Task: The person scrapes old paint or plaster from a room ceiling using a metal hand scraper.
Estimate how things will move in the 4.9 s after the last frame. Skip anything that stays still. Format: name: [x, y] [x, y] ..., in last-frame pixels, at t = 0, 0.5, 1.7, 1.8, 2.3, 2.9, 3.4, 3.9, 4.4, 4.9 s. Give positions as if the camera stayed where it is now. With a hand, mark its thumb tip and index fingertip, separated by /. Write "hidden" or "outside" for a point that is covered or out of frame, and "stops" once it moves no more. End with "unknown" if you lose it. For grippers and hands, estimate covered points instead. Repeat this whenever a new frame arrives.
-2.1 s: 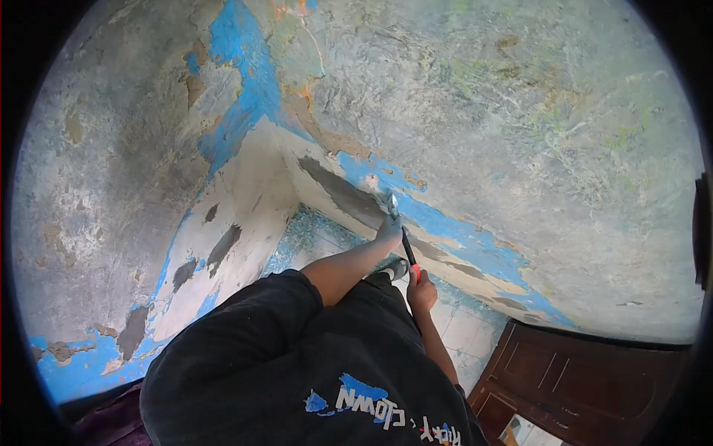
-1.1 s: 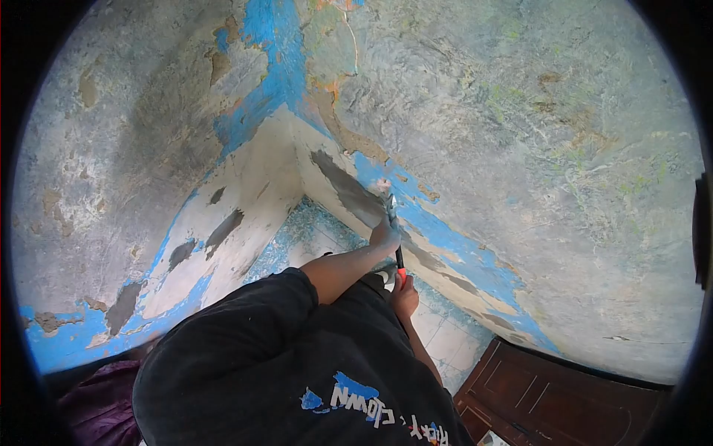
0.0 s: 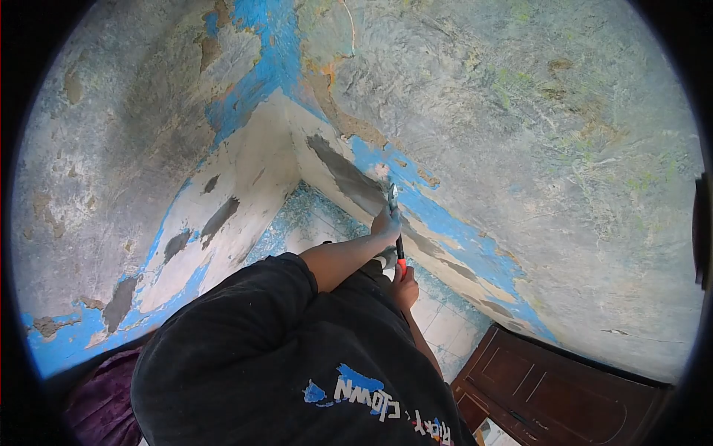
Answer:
metal scraper with black and orange handle: [398, 229] [395, 226] [397, 231] [394, 229] [390, 225] [390, 225] [387, 222] stops
left hand: [398, 209]/[393, 212] [394, 209]/[390, 212] [401, 224]/[398, 218] [396, 221]/[392, 214] [391, 219]/[386, 212] [394, 216]/[390, 214] [389, 214]/[385, 209] stops
right hand: [398, 266]/[404, 273] [396, 265]/[402, 271] [400, 268]/[406, 274] [397, 266]/[404, 271] [393, 262]/[398, 267] [393, 264]/[400, 270] [394, 259]/[398, 264] [390, 255]/[394, 259] stops

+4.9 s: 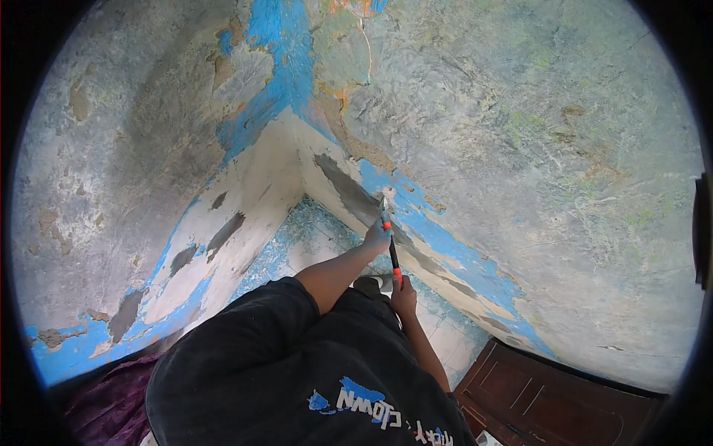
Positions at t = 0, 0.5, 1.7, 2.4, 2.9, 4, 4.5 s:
metal scraper with black and orange handle: [390, 239] [388, 237] [386, 237] [389, 238] [386, 234] [381, 225] [383, 226]
left hand: [390, 231]/[387, 225] [390, 230]/[386, 220] [389, 229]/[383, 220] [391, 227]/[387, 221] [387, 224]/[384, 219] [382, 217]/[374, 214] [383, 218]/[377, 216]

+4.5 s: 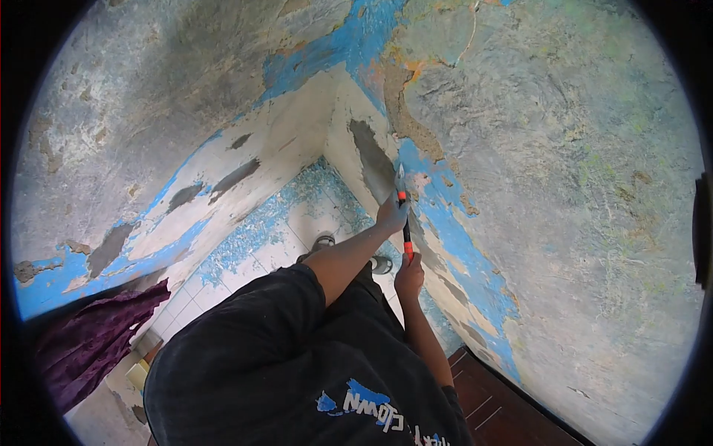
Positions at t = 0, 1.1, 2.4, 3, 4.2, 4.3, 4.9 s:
metal scraper with black and orange handle: [404, 212] [399, 211] [397, 199] [399, 204] stops
left hand: [407, 203]/[401, 199] [403, 202]/[398, 198] [399, 189]/[392, 186] [402, 193]/[398, 193] [403, 193]/[397, 191] stops
right hand: [406, 256]/[412, 258] [397, 252]/[403, 253] [407, 238]/[411, 235] [402, 243]/[406, 240] [406, 243]/[410, 239] stops

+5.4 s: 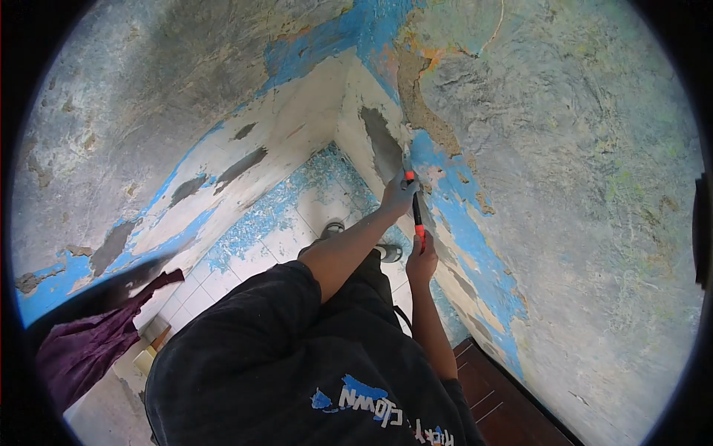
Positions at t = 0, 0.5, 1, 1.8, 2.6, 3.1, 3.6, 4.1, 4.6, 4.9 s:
metal scraper with black and orange handle: [413, 193] [407, 183] [407, 192] [404, 188] [400, 240] [426, 330] [457, 369] [516, 369] [576, 357] [592, 359]
left hand: [415, 184]/[412, 180] [408, 171]/[406, 168] [412, 180]/[411, 175] [410, 177]/[409, 173] [400, 232]/[397, 228] [435, 336]/[430, 326] [467, 368]/[469, 359] [549, 372]/[527, 387] [609, 370]/[587, 374] [622, 369]/[602, 375]
right hand: [418, 236]/[424, 230] [412, 226]/[419, 220] [408, 235]/[414, 230] [406, 234]/[410, 230] [406, 287]/[409, 281] [419, 359]/[420, 353] [435, 395]/[427, 391] [472, 385]/[451, 381] [519, 366]/[500, 354] [536, 372]/[513, 365]

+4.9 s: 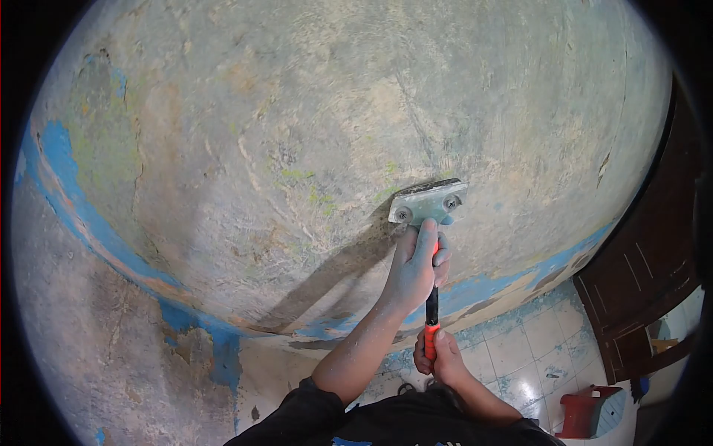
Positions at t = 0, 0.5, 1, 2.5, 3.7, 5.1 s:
metal scraper with black and orange handle: [431, 261] [435, 254] [432, 253] [432, 260] [422, 242] [421, 219]
left hand: [429, 217]/[441, 249] [433, 217]/[453, 233] [430, 217]/[452, 230] [424, 216]/[452, 234] [411, 194]/[445, 206] [406, 162]/[439, 187]
right hand: [441, 328]/[425, 352] [441, 325]/[430, 340] [443, 321]/[426, 339] [441, 327]/[425, 354] [437, 321]/[418, 348] [446, 307]/[417, 338]

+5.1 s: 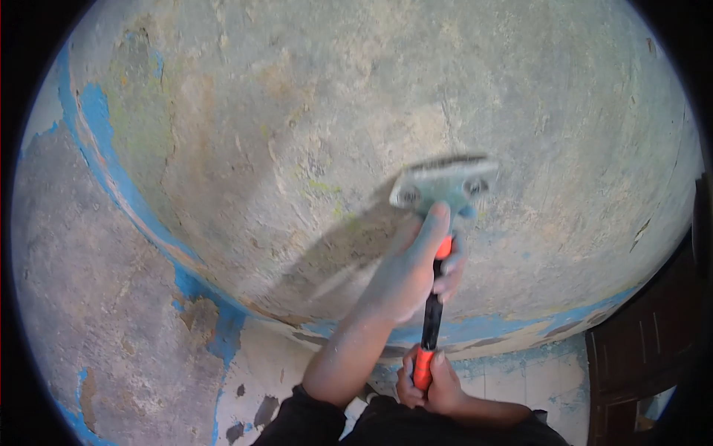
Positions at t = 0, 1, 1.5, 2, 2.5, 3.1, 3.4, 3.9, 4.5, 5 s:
metal scraper with black and orange handle: [440, 259] [391, 298] [365, 304] [335, 321] [322, 324] [316, 321] [304, 316] [301, 315] [308, 317] [321, 322]
left hand: [436, 200]/[466, 232] [376, 259]/[394, 299] [342, 290]/[364, 296] [309, 311]/[333, 319] [301, 310]/[323, 315] [295, 309]/[318, 312] [283, 299]/[307, 301] [276, 296]/[300, 302] [289, 304]/[311, 305] [302, 307]/[323, 319]
right hand: [444, 350]/[408, 370] [404, 374]/[383, 376] [376, 370]/[366, 375] [342, 375]/[343, 378] [321, 373]/[320, 372] [317, 369]/[315, 370] [310, 361]/[305, 364] [312, 363]/[305, 365] [317, 366]/[312, 370] [330, 370]/[324, 375]

